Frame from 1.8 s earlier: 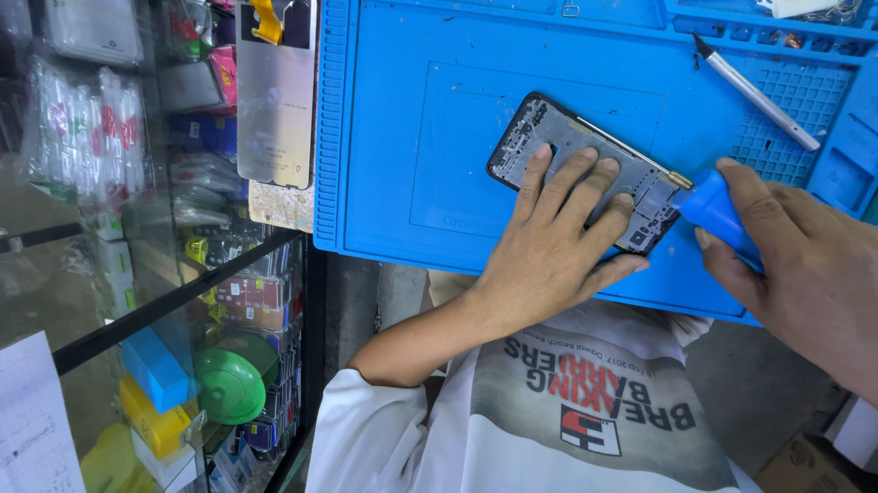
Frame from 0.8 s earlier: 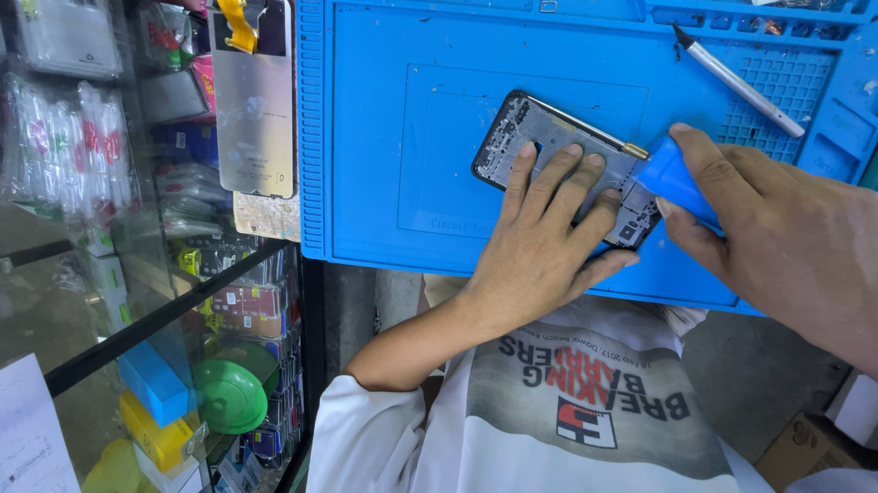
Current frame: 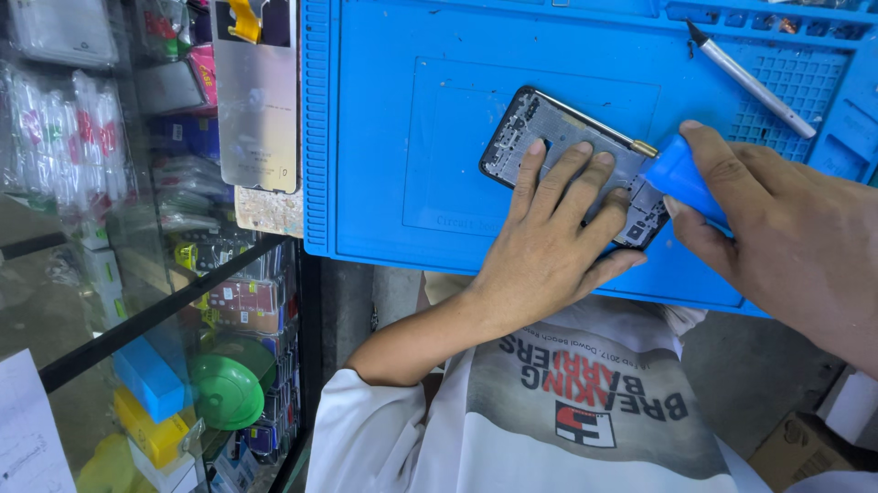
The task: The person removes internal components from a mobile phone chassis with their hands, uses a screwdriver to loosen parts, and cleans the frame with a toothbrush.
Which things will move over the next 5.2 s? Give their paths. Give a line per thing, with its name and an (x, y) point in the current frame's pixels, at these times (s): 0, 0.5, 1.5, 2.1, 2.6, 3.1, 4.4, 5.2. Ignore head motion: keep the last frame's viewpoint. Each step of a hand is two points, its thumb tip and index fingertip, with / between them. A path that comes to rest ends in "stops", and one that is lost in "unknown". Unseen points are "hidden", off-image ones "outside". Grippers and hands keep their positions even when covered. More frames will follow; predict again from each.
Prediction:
phone chassis with black rim: (579, 168) (579, 170) (603, 182) (612, 171) (602, 164) (593, 171) (632, 172) (625, 160)
blue needle-tip bottle: (685, 178) (696, 184) (685, 284) (673, 268) (673, 267) (669, 268) outside (820, 201)
left hand: (644, 262)/(616, 206) (642, 263)/(618, 203) (580, 119)/(563, 108) (541, 91)/(534, 66) (519, 107)/(519, 95) (555, 138)/(557, 96) (584, 223)/(704, 195) (652, 243)/(650, 162)
right hand: (674, 212)/(695, 133) (685, 213)/(699, 137) (678, 312)/(680, 249) (666, 298)/(662, 232) (667, 300)/(656, 226) (653, 300)/(638, 224) outside (794, 221)/(844, 154)

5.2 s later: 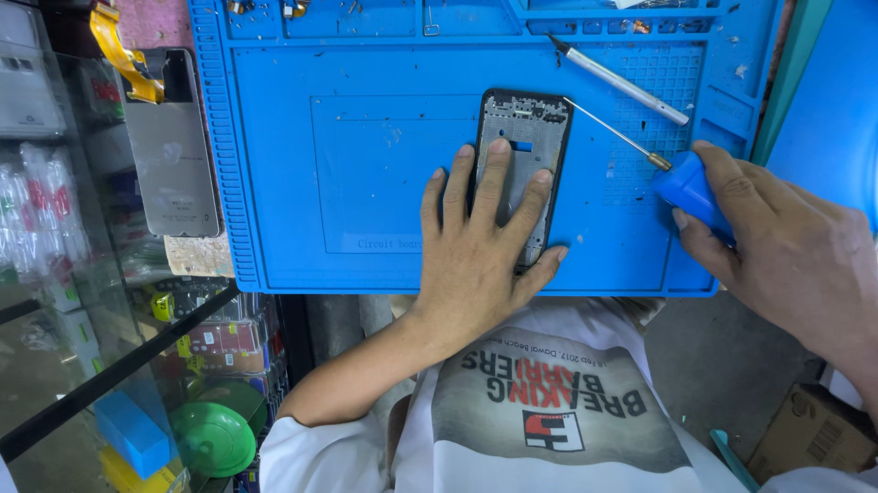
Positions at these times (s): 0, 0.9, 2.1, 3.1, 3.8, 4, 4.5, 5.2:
phone chassis with black rim: (519, 178) (519, 177) (492, 175) (497, 198) (469, 193) (475, 191) (483, 183) (505, 210)
blue needle-tip bottle: (697, 194) (681, 148) (655, 201) (669, 196) (721, 210) (710, 205) (716, 202) (682, 194)
left hand: (560, 251)/(542, 177) (556, 252)/(543, 180) (490, 252)/(512, 191) (515, 188)/(506, 143) (411, 58)/(387, 73) (450, 196)/(448, 119) (510, 250)/(465, 160) (504, 271)/(511, 231)
right hand: (680, 216)/(706, 150) (666, 171)/(686, 101) (645, 224)/(663, 154) (654, 215)/(662, 142) (700, 228)/(715, 167) (691, 224)/(710, 174) (691, 222)/(709, 160) (671, 212)/(685, 146)

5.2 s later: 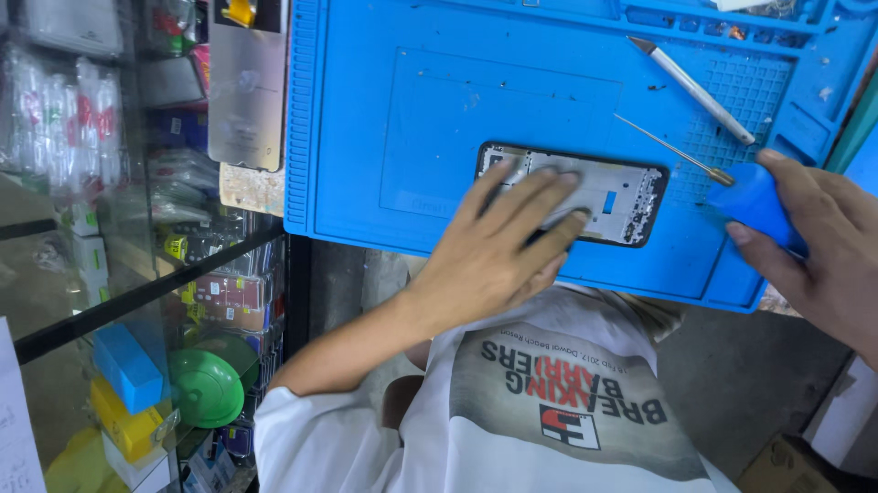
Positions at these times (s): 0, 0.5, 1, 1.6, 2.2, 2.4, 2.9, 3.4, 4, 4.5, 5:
blue needle-tip bottle: (756, 208) (638, 216) (636, 213) (659, 215) (685, 218) (694, 220) (723, 227) (751, 234) (750, 231) (737, 223) (796, 251)
left hand: (561, 256)/(581, 214) (530, 240)/(514, 196) (533, 240)/(515, 197) (533, 236)/(514, 196) (528, 233)/(513, 192) (528, 232)/(513, 191) (524, 232)/(508, 191) (522, 232)/(507, 190) (520, 232)/(507, 189) (519, 233)/(506, 190) (521, 228)/(506, 183)
right hand: (738, 225)/(772, 158) (630, 252)/(636, 175) (632, 245)/(638, 170) (653, 247)/(660, 178) (674, 247)/(684, 177) (682, 247)/(695, 178) (704, 245)/(720, 182) (731, 253)/(752, 191) (730, 255)/(751, 189) (718, 249)/(738, 179) (771, 273)/(805, 204)

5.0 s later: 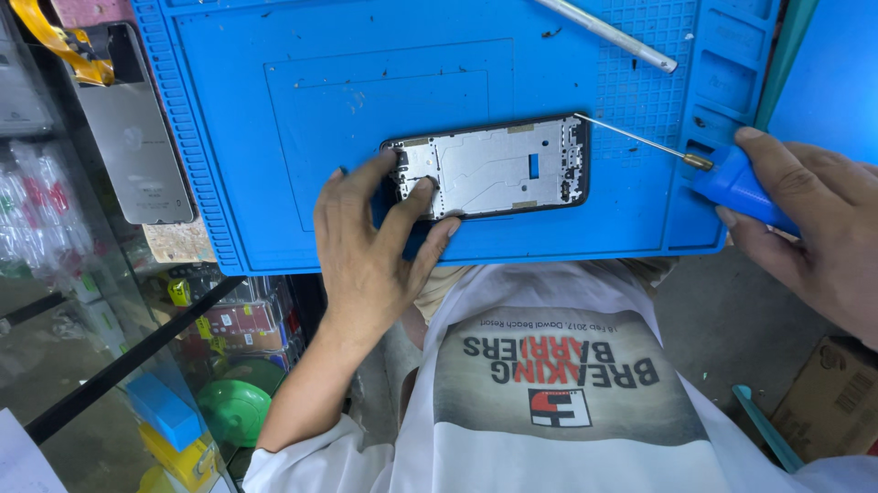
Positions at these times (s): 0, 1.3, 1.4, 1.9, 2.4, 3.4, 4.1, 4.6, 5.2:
phone chassis with black rim: (487, 170) (503, 139) (501, 136) (495, 137) stops
blue needle-tip bottle: (745, 190) outside outside hidden hidden hidden hidden hidden hidden
silver craft knife: (601, 27) (573, 28) (543, 54) (511, 2) (511, 19) (512, 54) (529, 96) hidden hidden
left hand: (456, 226)/(424, 185) (514, 252)/(481, 179) (518, 250)/(482, 183) (524, 246)/(482, 183) (521, 245)/(483, 186) (521, 245)/(485, 185) (521, 247)/(491, 190) stops
right hand: (729, 216)/(747, 136) (570, 58)/(578, 31) (533, 79)/(540, 53) (481, 57)/(488, 60) (482, 59)/(494, 60) (495, 95)/(502, 99) (494, 142)/(498, 136) (483, 72)/(484, 65) (484, 83)/(488, 78)

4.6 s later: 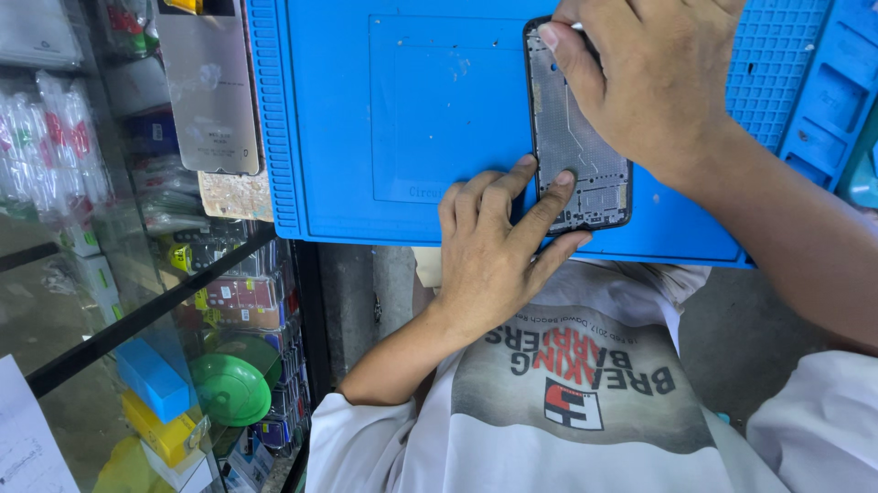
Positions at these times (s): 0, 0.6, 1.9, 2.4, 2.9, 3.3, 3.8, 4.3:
phone chassis with black rim: (579, 126) (577, 125) (572, 125) (601, 107) (631, 133) (612, 121) (641, 120) (643, 116)
blue needle-tip bottle: hidden hidden hidden outside (844, 100) (790, 228) (753, 222) (738, 217)
silver craft knife: hidden hidden (689, 121) outside outside outside hidden hidden
left hand: (586, 241)/(568, 178) (586, 241)/(568, 178) (581, 240)/(564, 198) (634, 222)/(567, 120) (534, 168)/(613, 94) (531, 150)/(632, 34) (521, 159)/(546, 45) (521, 155)/(541, 47)
right hand: (580, 55)/(585, 47) (577, 67)/(584, 62) (572, 161)/(588, 156) outside unknown

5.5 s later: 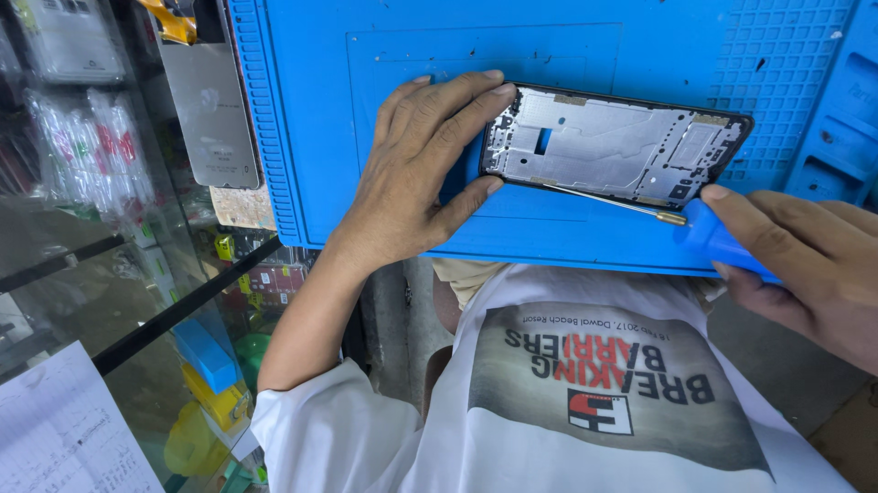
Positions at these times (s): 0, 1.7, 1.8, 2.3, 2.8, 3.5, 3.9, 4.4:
blue needle-tip bottle: (723, 242) (740, 252) (743, 252) (736, 251) (725, 246) (716, 244) (754, 238) (758, 215)
right hand: (731, 261)/(719, 192) (746, 273)/(732, 203) (745, 271)/(732, 202) (742, 273)/(728, 203) (733, 266)/(717, 196) (723, 265)/(705, 195) (737, 252)/(748, 180) (745, 230)/(759, 158)

